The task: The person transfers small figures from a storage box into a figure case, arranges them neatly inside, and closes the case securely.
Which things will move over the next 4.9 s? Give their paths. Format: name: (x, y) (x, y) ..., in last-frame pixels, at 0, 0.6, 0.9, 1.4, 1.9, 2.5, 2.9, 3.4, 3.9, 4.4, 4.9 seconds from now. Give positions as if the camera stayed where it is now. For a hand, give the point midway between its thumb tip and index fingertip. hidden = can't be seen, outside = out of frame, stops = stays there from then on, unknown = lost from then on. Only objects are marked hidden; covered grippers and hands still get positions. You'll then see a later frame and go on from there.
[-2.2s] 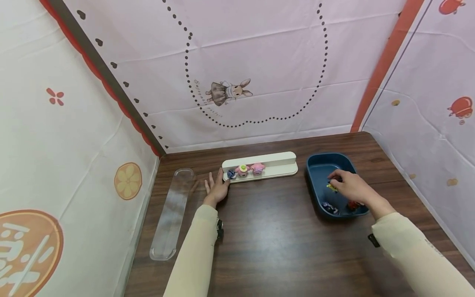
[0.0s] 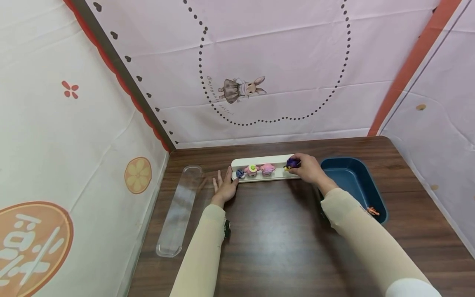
purple and yellow figure: (292, 165) (282, 166) stops
right hand: (287, 165) (279, 167) (278, 167) (279, 166) (283, 166) (293, 163) (310, 165) (330, 184) (336, 209) (338, 215) (336, 215)

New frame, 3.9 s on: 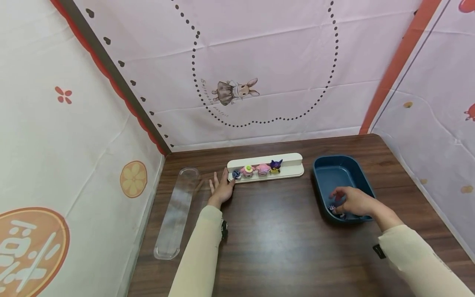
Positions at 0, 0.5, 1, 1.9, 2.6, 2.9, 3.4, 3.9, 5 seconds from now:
black and purple eared figure: (336, 211) (334, 209) (335, 208) (333, 195) (331, 182) (329, 178) (318, 172) (303, 168) (289, 166)
right hand: (330, 206) (332, 211) (330, 212) (326, 198) (324, 185) (322, 179) (310, 173) (295, 168) (285, 164)

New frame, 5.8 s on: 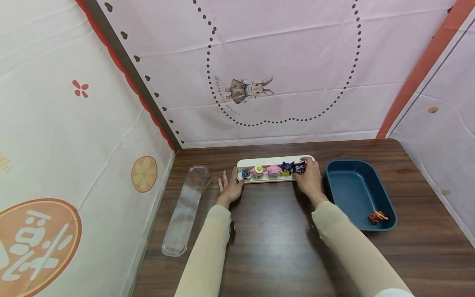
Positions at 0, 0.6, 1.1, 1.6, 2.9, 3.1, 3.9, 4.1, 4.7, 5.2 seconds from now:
orange figure: (378, 217) (378, 217) (378, 217) hidden hidden hidden hidden hidden (363, 196) (359, 186)
right hand: (296, 166) (299, 167) (310, 167) (329, 177) (367, 209) unknown

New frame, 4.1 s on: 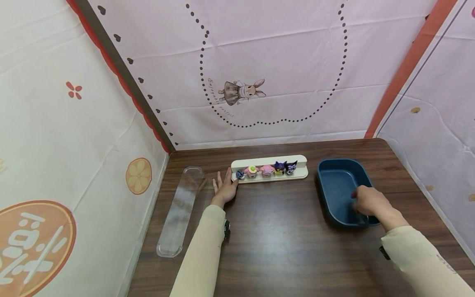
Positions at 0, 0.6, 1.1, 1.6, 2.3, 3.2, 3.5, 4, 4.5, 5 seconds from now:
orange figure: hidden (351, 192) (348, 183) (345, 179) (338, 173) (319, 170) (314, 170) (307, 168) (302, 167) (300, 167)
right hand: (353, 202) (344, 190) (342, 185) (337, 182) (329, 176) (317, 169) (311, 169) (303, 172) (298, 164) (296, 166)

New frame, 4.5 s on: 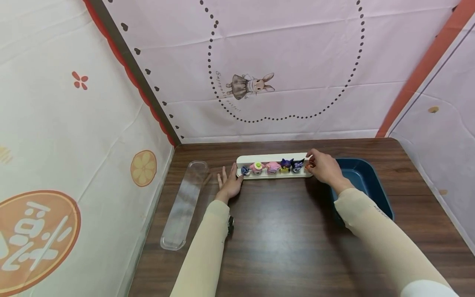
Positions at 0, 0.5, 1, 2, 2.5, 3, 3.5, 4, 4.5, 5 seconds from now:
left hand: (237, 168) (236, 169) (237, 168) (234, 174) (233, 179) (220, 196) (189, 219) (177, 228) (172, 232) (170, 231)
right hand: (306, 163) (303, 164) (303, 164) (316, 163) (310, 166) (272, 175) (234, 173) (216, 174) (207, 180) (207, 179)

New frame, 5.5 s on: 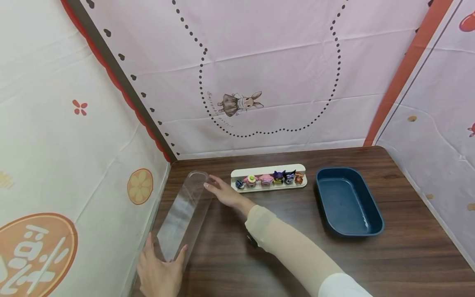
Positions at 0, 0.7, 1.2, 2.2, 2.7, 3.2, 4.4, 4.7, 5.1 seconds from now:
clear plastic case lid: (183, 217) (194, 209) (203, 197) (233, 172) (251, 164) (265, 162) (268, 164) stops
left hand: (163, 242) (171, 232) (176, 220) (198, 187) (215, 171) (224, 163) (229, 164) stops
right hand: (204, 180) (216, 172) (232, 164) (272, 159) (289, 159) (302, 158) (303, 160) (302, 162) (300, 165)

